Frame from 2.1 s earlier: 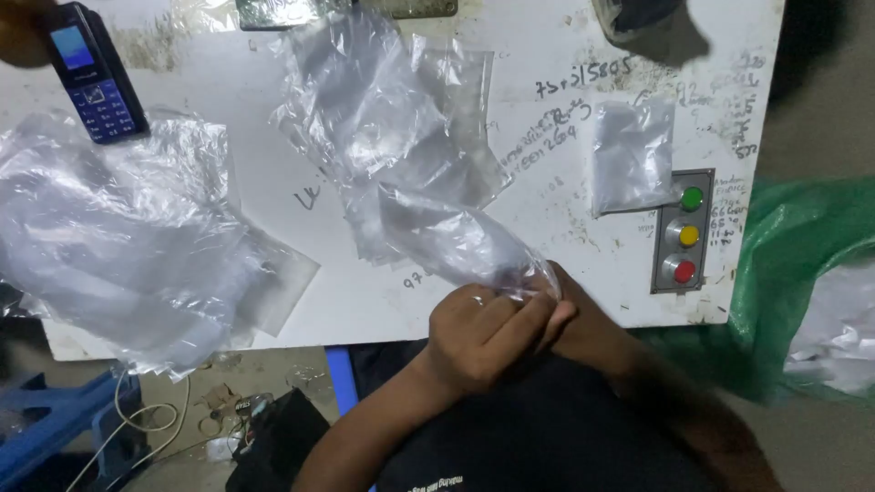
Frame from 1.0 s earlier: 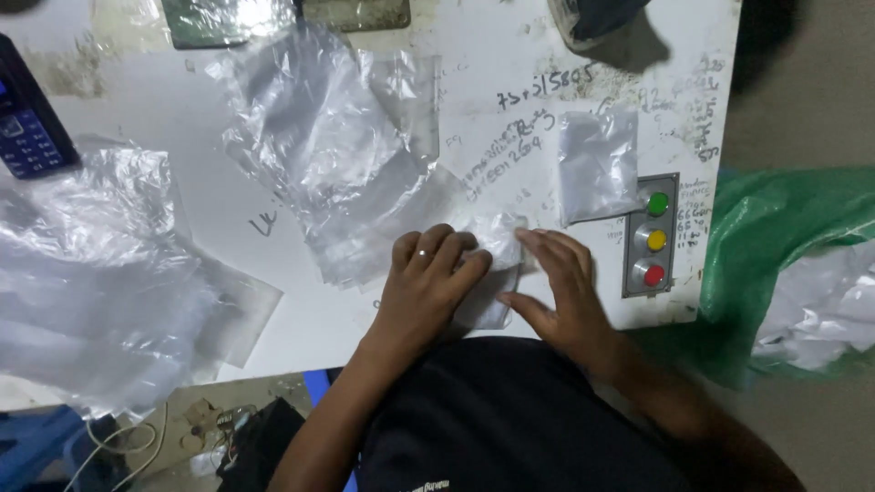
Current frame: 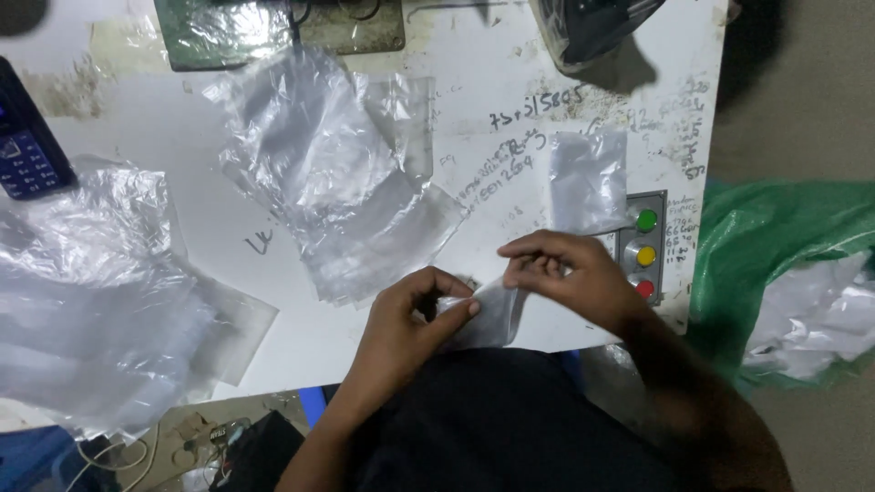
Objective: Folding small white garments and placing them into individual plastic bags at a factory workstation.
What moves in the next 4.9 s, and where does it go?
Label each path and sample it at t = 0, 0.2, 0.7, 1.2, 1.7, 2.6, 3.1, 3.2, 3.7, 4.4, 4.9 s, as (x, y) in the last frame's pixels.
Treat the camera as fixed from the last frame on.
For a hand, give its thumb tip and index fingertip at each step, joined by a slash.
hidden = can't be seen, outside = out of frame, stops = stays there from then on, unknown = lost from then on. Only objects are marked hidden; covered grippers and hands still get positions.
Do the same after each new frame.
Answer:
white packet in clear bag: (481, 314) (490, 264) (480, 231) (510, 266) (518, 164) (505, 165) stops
translucent white sheet bundle: (335, 171) (335, 171) (335, 171) (335, 171) (336, 167) (361, 195) (463, 396) (474, 391) (454, 371) (411, 305) (446, 299)
small clear plastic bag: hidden hidden hidden hidden hidden hidden hidden hidden hidden (198, 360) (191, 337)
left hand: (478, 307)/(468, 299) (468, 300)/(466, 305) (510, 270)/(502, 282) (525, 265)/(519, 276) (340, 202)/(331, 188) (357, 251)/(331, 238) (405, 407)/(391, 402) (422, 395)/(420, 385) (415, 332)/(393, 381) (313, 317)/(314, 321) (226, 350)/(177, 333)
right hand: (509, 284)/(501, 253) (654, 72)/(680, 57) (630, 59)/(641, 81) (534, 247)/(553, 254) (521, 174)/(570, 120) (547, 249)/(555, 230) (565, 377)/(491, 268) (513, 374)/(484, 312) (474, 433)/(448, 345) (394, 315)/(400, 292) (437, 301)/(446, 275)

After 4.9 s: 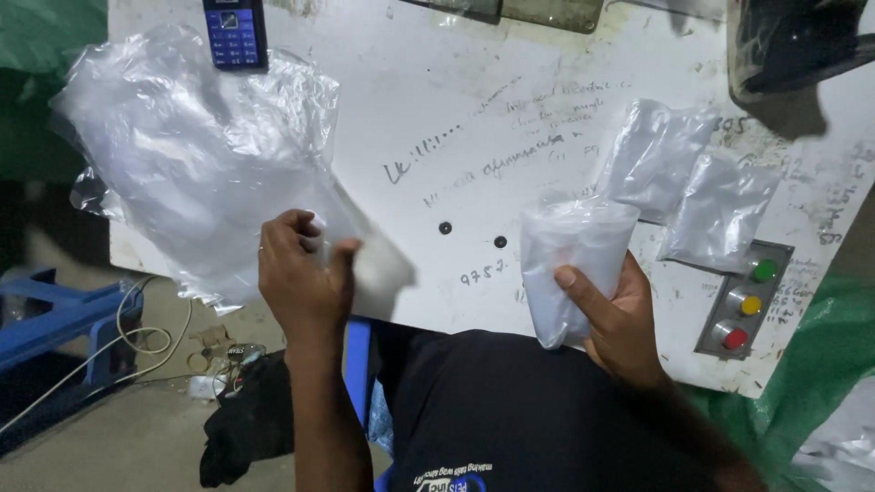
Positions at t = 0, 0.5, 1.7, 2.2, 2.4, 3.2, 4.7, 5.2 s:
translucent white sheet bundle: (571, 267) (576, 271) (574, 268) (582, 265) (554, 274) (547, 258) (521, 219) (520, 270)
small clear plastic bag: (335, 225) (368, 182) (462, 185) (450, 200) (457, 211) (497, 236) (520, 218) (521, 270)
left hand: (360, 248)/(308, 223) (408, 207)/(392, 212) (439, 201)/(427, 197) (434, 206)/(422, 204) (469, 217)/(457, 206) (468, 212)/(469, 234) (525, 249)/(527, 206) (513, 249)/(506, 245)
right hand: (563, 266)/(575, 245) (566, 270)/(585, 251) (567, 285)/(572, 257) (570, 280)/(581, 254) (547, 285)/(556, 254) (541, 263)/(556, 236) (538, 237)/(535, 212) (511, 295)/(556, 217)

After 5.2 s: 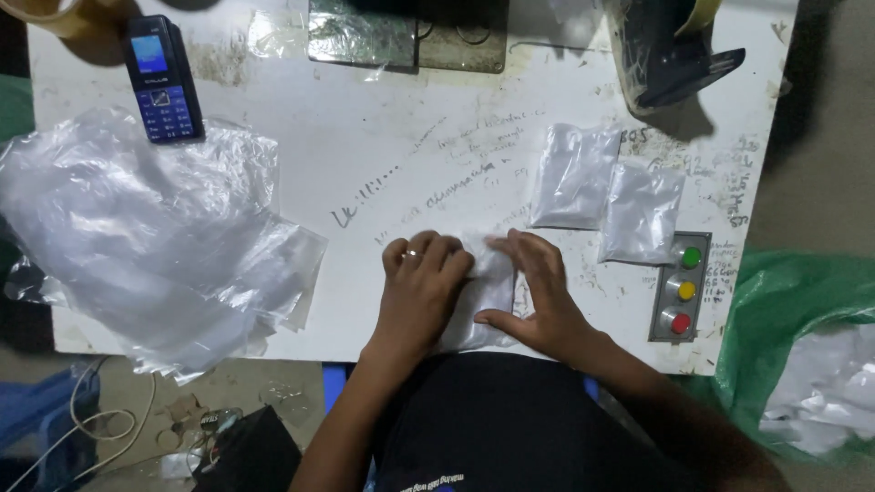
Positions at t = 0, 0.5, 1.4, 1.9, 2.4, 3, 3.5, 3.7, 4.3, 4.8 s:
white packet in clear bag: (641, 215) (641, 215) (641, 215) (641, 215) (641, 215) (641, 215) (641, 215) (641, 215) (675, 208) hidden
white packet in clear bag: (574, 176) (574, 176) (574, 176) (574, 176) (574, 176) (574, 176) (619, 187) (635, 190) (692, 204) hidden
translucent white sheet bundle: (479, 291) (467, 300) (480, 313) (495, 289) (472, 244) (501, 228) (599, 179) (588, 179) (698, 197) hidden
small clear plastic bag: (479, 291) (467, 300) (480, 313) (495, 289) (472, 244) (501, 228) (599, 179) (588, 179) (698, 197) hidden
left hand: (470, 272)/(463, 270) (460, 280)/(456, 276) (466, 283)/(455, 273) (466, 284)/(451, 291) (488, 274)/(484, 288) (534, 261)/(531, 265) (591, 176)/(543, 161) (575, 186)/(544, 153) (572, 211)/(559, 183) (394, 92)/(392, 82)
right hand: (475, 316)/(503, 237) (478, 318)/(488, 254) (485, 289)/(486, 280) (583, 213)/(574, 201) (748, 59)/(748, 80) (560, 253)/(557, 273) (601, 164)/(644, 153) (582, 163)/(630, 138) (672, 197)/(762, 173) (850, 337)/outside

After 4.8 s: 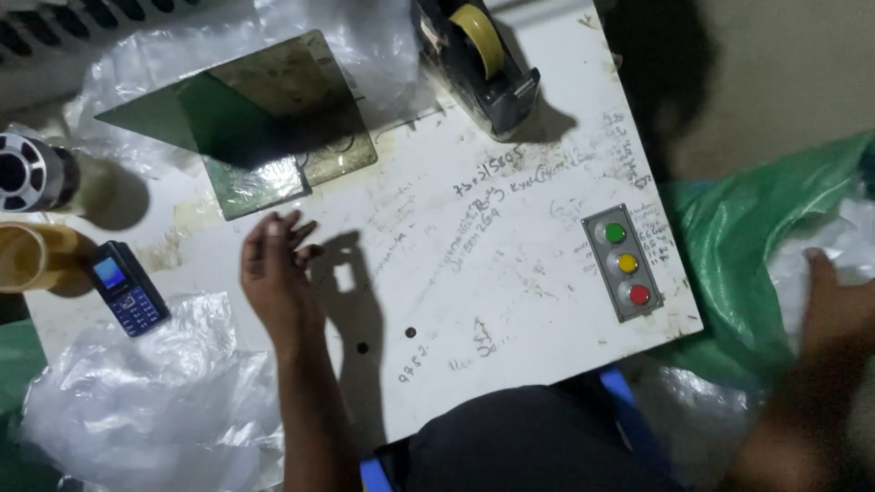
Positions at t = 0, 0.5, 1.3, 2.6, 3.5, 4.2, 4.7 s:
translucent white sheet bundle: hidden (347, 24) (538, 203) (452, 361) (415, 360) (447, 330) (462, 328)
translucent white sheet bundle: hidden (142, 66) (374, 291) (358, 277) stops
small clear plastic bag: hidden hidden hidden hidden (249, 391) (256, 378) (263, 348)
left hand: (275, 224)/(276, 215) (88, 92)/(122, 121) (351, 274)/(325, 257) (422, 372)/(412, 353) (385, 376)/(378, 330) (272, 381)/(282, 390) (304, 357)/(299, 372)
right hand: (782, 249)/(853, 230) (367, 24)/(374, 19) (536, 207)/(570, 167) (459, 380)/(458, 339) (424, 357)/(428, 314) (425, 330)/(432, 308) (448, 332)/(454, 308)

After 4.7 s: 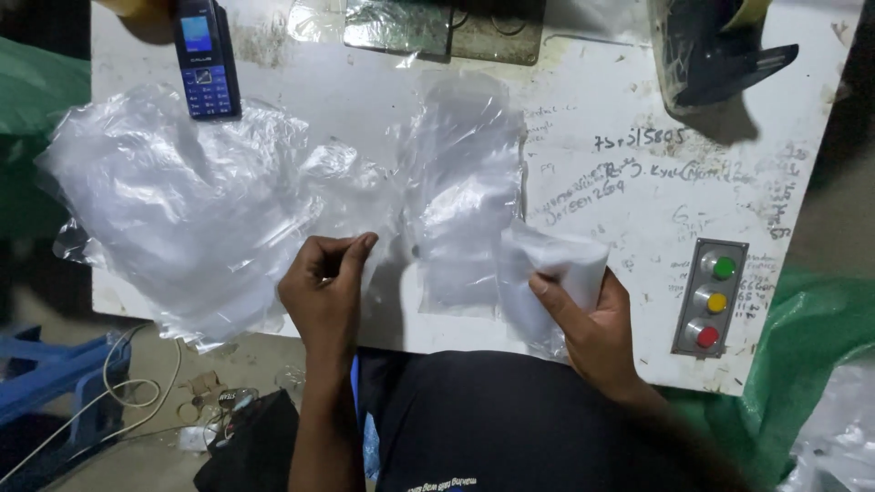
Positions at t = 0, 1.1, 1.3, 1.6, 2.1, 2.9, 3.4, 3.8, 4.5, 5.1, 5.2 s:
translucent white sheet bundle: (550, 284) (501, 304) (516, 298) (522, 232) (610, 253) (587, 260) (571, 313) (575, 316) (603, 206) (603, 210) (619, 220)
small clear plastic bag: (349, 205) (482, 281) (512, 278) (521, 223) (615, 252) (592, 258) (574, 311) (578, 314) (608, 205) (605, 210) (621, 220)
small clear plastic bag: (342, 202) (356, 221) stops
left hand: (370, 236)/(358, 248) (468, 236)/(473, 254) (514, 241)/(501, 253) (513, 224)/(508, 229) (578, 285)/(595, 248) (575, 247)/(583, 215) (562, 293)/(551, 287) (561, 279)/(553, 281) (604, 246)/(600, 253) (625, 247)/(619, 251) (635, 250)/(630, 248)
right hand: (535, 282)/(548, 261) (516, 304)/(503, 265) (506, 300)/(500, 258) (534, 280)/(530, 238) (648, 271)/(635, 250) (552, 330)/(577, 283) (581, 308)/(580, 285) (589, 299)/(584, 283) (790, 23)/(775, 62) (653, 236)/(643, 275) (645, 239)/(644, 265)

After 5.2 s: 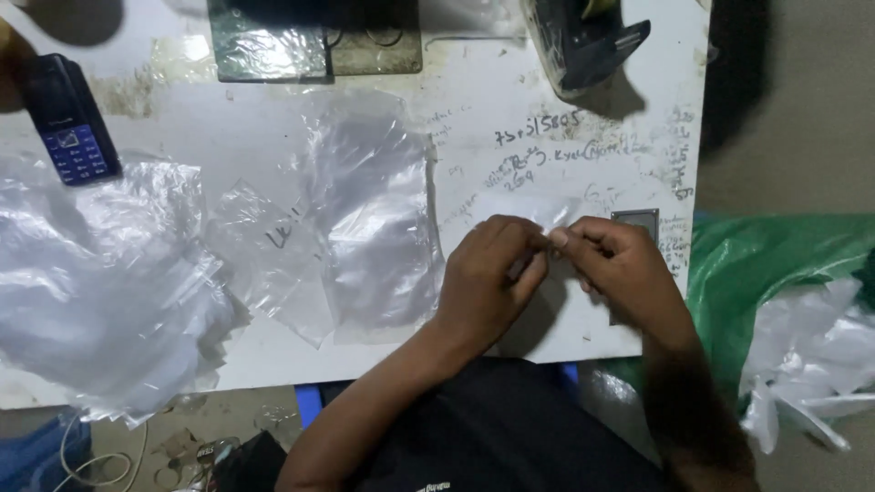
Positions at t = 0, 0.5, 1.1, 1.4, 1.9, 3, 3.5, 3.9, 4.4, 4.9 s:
translucent white sheet bundle: (526, 219) (570, 199) stops
translucent white sheet bundle: (372, 212) (372, 212) (340, 226) (450, 338) (431, 354) (440, 275) (436, 269) (387, 317) (385, 295) (348, 273)
small clear plastic bag: (526, 219) (570, 199) stops
small clear plastic bag: hidden hidden hidden hidden hidden (186, 249) (231, 227) (340, 274) (364, 259) (352, 269)
left hand: (545, 245)/(540, 244) (394, 268)/(391, 267) (377, 234)/(314, 218) (415, 348)/(404, 331) (411, 326)/(391, 333) (218, 273)/(182, 283) (267, 279)/(261, 296) (378, 292)/(368, 300) (384, 260)/(386, 278) (407, 278)/(404, 274)
right hand: (557, 231)/(562, 256) (538, 248)/(573, 212) (378, 238)/(411, 171) (486, 332)/(473, 296) (452, 378)/(443, 341) (461, 269)/(471, 243) (455, 277)/(465, 248) (405, 323)/(407, 283) (421, 309)/(402, 294) (419, 302)/(417, 304)

